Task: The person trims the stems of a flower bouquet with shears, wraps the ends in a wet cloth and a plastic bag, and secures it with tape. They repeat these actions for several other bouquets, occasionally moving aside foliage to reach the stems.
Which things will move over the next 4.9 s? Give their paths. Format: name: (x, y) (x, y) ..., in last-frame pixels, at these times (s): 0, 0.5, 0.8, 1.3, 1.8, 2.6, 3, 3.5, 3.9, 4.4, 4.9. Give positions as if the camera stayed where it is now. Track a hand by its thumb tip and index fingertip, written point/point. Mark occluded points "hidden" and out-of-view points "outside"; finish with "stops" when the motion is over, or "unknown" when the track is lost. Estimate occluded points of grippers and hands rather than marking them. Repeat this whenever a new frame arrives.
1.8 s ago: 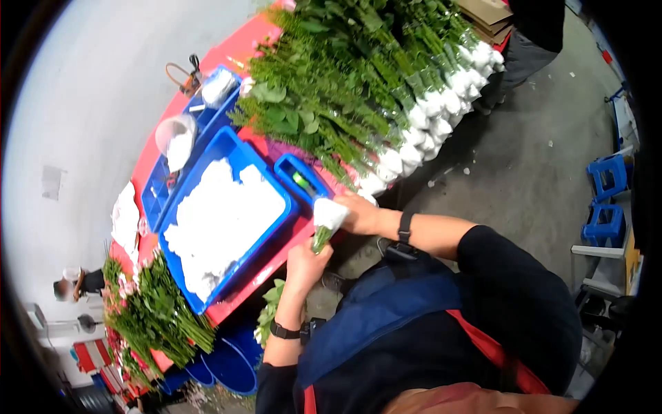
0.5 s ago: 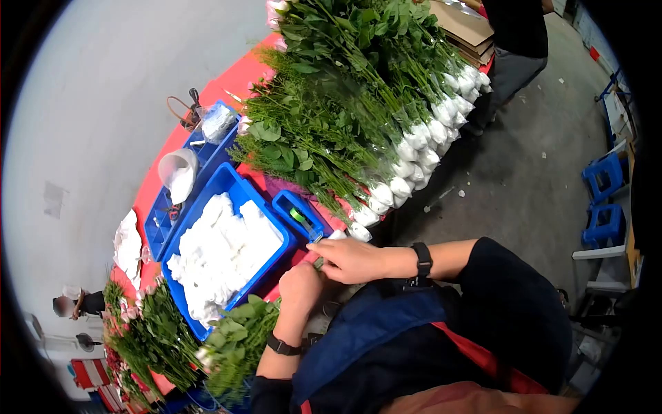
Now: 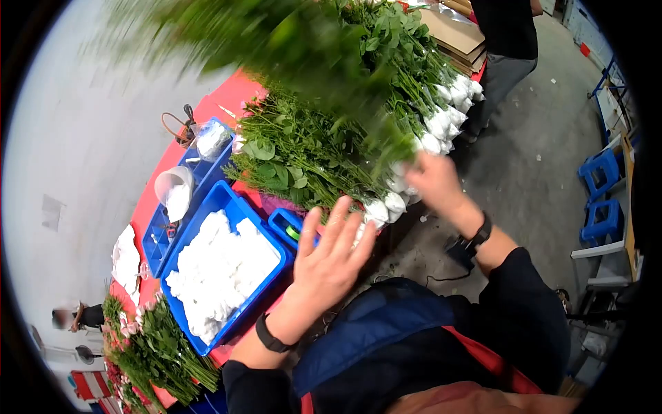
pink flower bouquet with wrapped stem ends: (305, 72) (408, 35) (411, 41) (408, 41) hidden hidden hidden hidden hidden hidden hidden
pink rose bouquet with feathery greens: hidden hidden hidden hidden hidden (165, 352) (155, 354) (139, 360) (184, 389) (228, 373) (222, 353)
left hand: (355, 247)/(367, 225) (290, 316)/(279, 298) (301, 320)/(290, 303) (293, 318)/(285, 304) (236, 339)/(234, 337) (181, 356)/(180, 360) (160, 353)/(162, 352) (161, 357)/(161, 351) (216, 367)/(197, 351) (222, 338)/(226, 342) (218, 313)/(220, 318)
right hand: (408, 169)/(416, 167) (437, 86)/(441, 74) (432, 94)/(439, 77) (436, 100)/(446, 84) (247, 307)/(250, 299) (234, 297)/(240, 297) (217, 314)/(218, 312) (203, 359)/(204, 355) (219, 360)/(220, 353) (243, 278)/(243, 272) (239, 278)/(241, 273)

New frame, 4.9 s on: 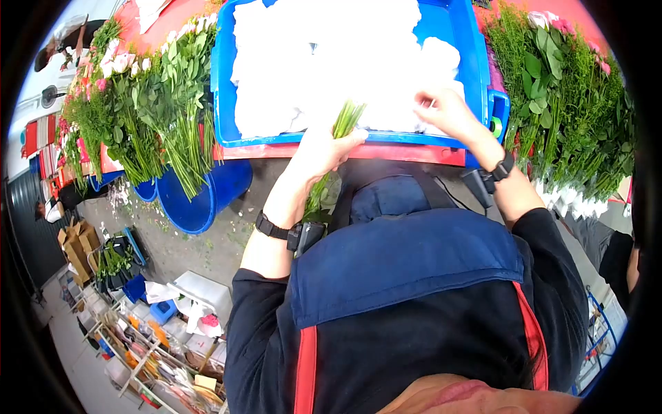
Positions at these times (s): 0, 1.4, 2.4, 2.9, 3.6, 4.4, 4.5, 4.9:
pink rose bouquet with feathery greens: (318, 197) (324, 204) (342, 191) (343, 182) (340, 197) (320, 199) (303, 207) (211, 220)
white wet cloth: (414, 103) (359, 109) (384, 110) (452, 71) (361, 103) (322, 93) (292, 93) (293, 105)
left hand: (367, 134)/(358, 140) (360, 135)/(354, 131) (386, 113)/(380, 113) (375, 116)/(368, 109) (376, 127)/(377, 120) (330, 112)/(338, 119) (314, 110)/(316, 117) (302, 111)/(293, 107)
right hand: (416, 107)/(419, 102) (383, 112)/(379, 98) (396, 116)/(393, 108) (474, 63)/(453, 56) (367, 112)/(360, 76) (332, 92)/(325, 94) (345, 75)/(344, 69) (365, 95)/(371, 90)

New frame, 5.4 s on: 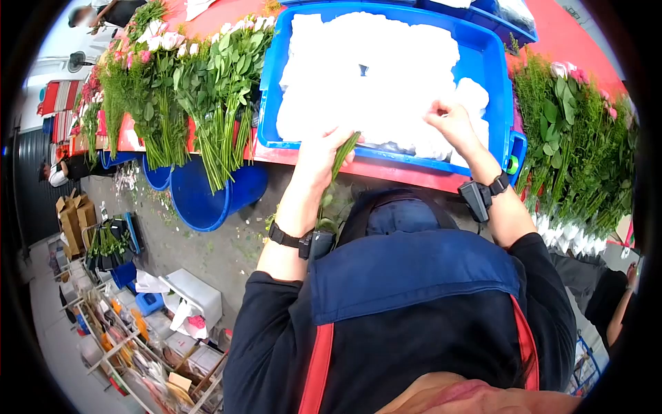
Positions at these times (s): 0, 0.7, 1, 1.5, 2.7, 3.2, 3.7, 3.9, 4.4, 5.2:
pink rose bouquet with feathery greens: (329, 202) (334, 207) (274, 211) (304, 199) (381, 219) (468, 256) (451, 255) (425, 250) (412, 277) (460, 272)
white wet cloth: (352, 117) (367, 118) (351, 113) (322, 94) (476, 175) (532, 229) (525, 237) (509, 206) (496, 248) (531, 240)
clear plastic bag: (422, 122) (377, 132) (356, 121) (327, 115) (472, 179) (528, 230) (522, 239) (506, 209) (491, 252) hidden
left hand: (350, 127)/(357, 133) (360, 128)/(367, 131) (360, 132)/(356, 130) (315, 103)/(326, 100) (459, 200)/(448, 193) (508, 249)/(500, 249) (508, 254)/(497, 249) (492, 229)/(481, 221) (477, 262)/(467, 256) (500, 245)/(493, 243)
right hand: (423, 116)/(426, 115) (380, 138)/(377, 133) (368, 125)/(365, 123) (308, 180)/(305, 173) (501, 205)/(501, 202) (509, 250)/(509, 247) (512, 236)/(515, 226) (494, 248)/(492, 247) (500, 243)/(491, 227) (517, 266)/(522, 254)

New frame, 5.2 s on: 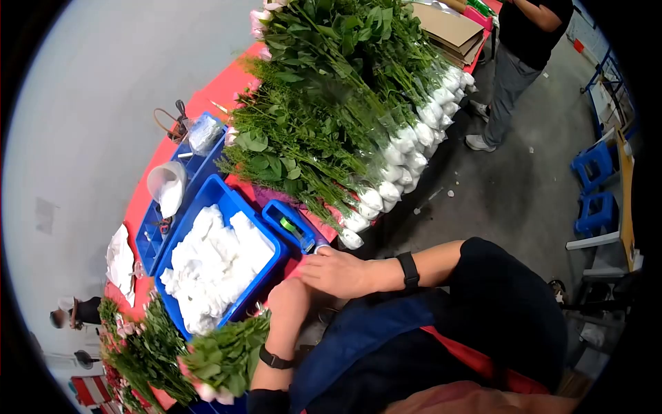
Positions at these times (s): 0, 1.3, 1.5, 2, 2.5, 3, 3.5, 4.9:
pale rose bouquet with broad leaves: hidden hidden hidden (158, 357) (148, 362) (164, 384) (222, 367) (220, 332)
left hand: (306, 286)/(300, 292) (267, 346)/(260, 340) (224, 359)/(222, 358) (180, 366)/(180, 372) (153, 360)/(156, 361) (193, 379)/(176, 366) (217, 331)/(217, 337) (209, 297)/(207, 299)
right hand: (319, 285)/(309, 277) (434, 82)/(432, 69) (435, 77)/(432, 64) (249, 234)/(234, 223) (189, 374)/(184, 363) (206, 368)/(205, 362) (230, 286)/(234, 279) (219, 244)/(216, 244)

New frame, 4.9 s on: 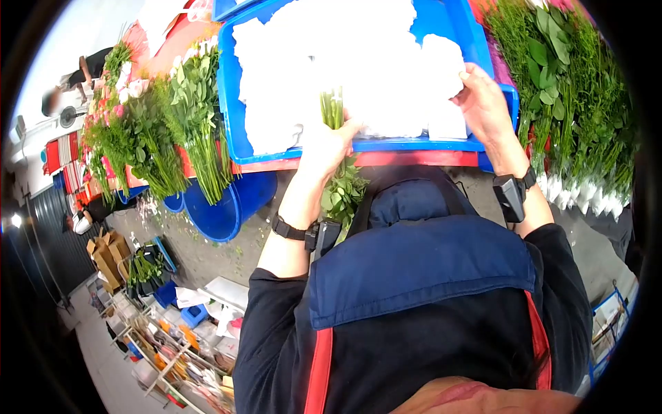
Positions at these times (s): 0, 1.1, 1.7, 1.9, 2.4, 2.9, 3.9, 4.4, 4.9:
pale rose bouquet with broad leaves: (342, 188) (334, 195) (331, 208) (331, 210) (328, 200) (292, 186) (280, 204) (281, 218) (250, 215)
white wet cloth: (440, 78) (382, 103) (349, 118) (343, 121) (325, 107) (286, 95) (281, 117) (282, 135) (245, 143)
clear plastic bag: hidden hidden hidden hidden hidden hidden (356, 118) (321, 145) (251, 167)
left hand: (360, 121)/(353, 121) (359, 122)/(350, 116) (370, 148)/(366, 151) (344, 139)/(355, 136) (320, 129)/(333, 127) (290, 111)/(304, 120) (284, 134)/(298, 140) (294, 157)/(301, 163) (256, 158)/(250, 148)
right hand: (457, 78)/(444, 67) (394, 104)/(394, 106) (350, 131)/(339, 96) (338, 137)/(326, 125) (313, 125)/(302, 123) (318, 71)/(311, 74) (360, 102)/(357, 101) (323, 129)/(325, 132) (263, 202)/(265, 192)

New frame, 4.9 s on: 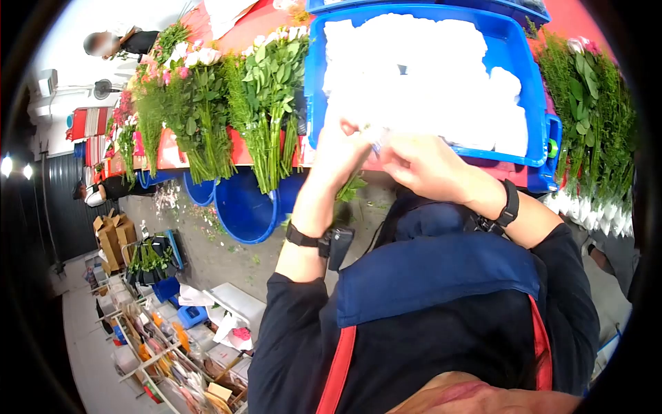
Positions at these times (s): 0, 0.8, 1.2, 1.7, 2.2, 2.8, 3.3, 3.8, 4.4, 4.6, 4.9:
pale rose bouquet with broad leaves: (350, 189) (337, 203) (386, 220) (435, 235) (514, 267) (449, 240) (408, 262) (459, 272) (402, 248) (413, 247) (493, 270)
white wet cloth: (364, 114) (345, 88) (427, 116) (537, 199) (579, 226) (548, 182) (528, 219) (535, 215) (517, 183) (523, 190) (562, 218)
clear plastic bag: (372, 135) (348, 111) (422, 126) (534, 201) (576, 228) (545, 184) (526, 224) (532, 223) (514, 187) (527, 199) (557, 226)
strip of clear tape: hidden hidden hidden (552, 182) (545, 198) (534, 222) (525, 211) hidden hidden hidden hidden
left hand: (374, 130)/(365, 121) (355, 138)/(358, 131) (427, 155)/(424, 152) (518, 219)/(506, 213) (560, 250)/(549, 248) (526, 204)/(517, 199) (504, 237)/(492, 229) (507, 250)/(494, 255) (496, 210)/(478, 207) (512, 211)/(491, 213) (542, 230)/(521, 251)
right hand: (385, 169)/(391, 159) (369, 149)/(377, 137) (418, 179)/(420, 175) (552, 182)/(553, 183) (561, 228)/(566, 214) (536, 232)/(533, 234) (543, 210)/(521, 197) (508, 225)/(502, 207) (511, 215)/(507, 224) (548, 197)/(534, 197) (545, 212)/(540, 191)

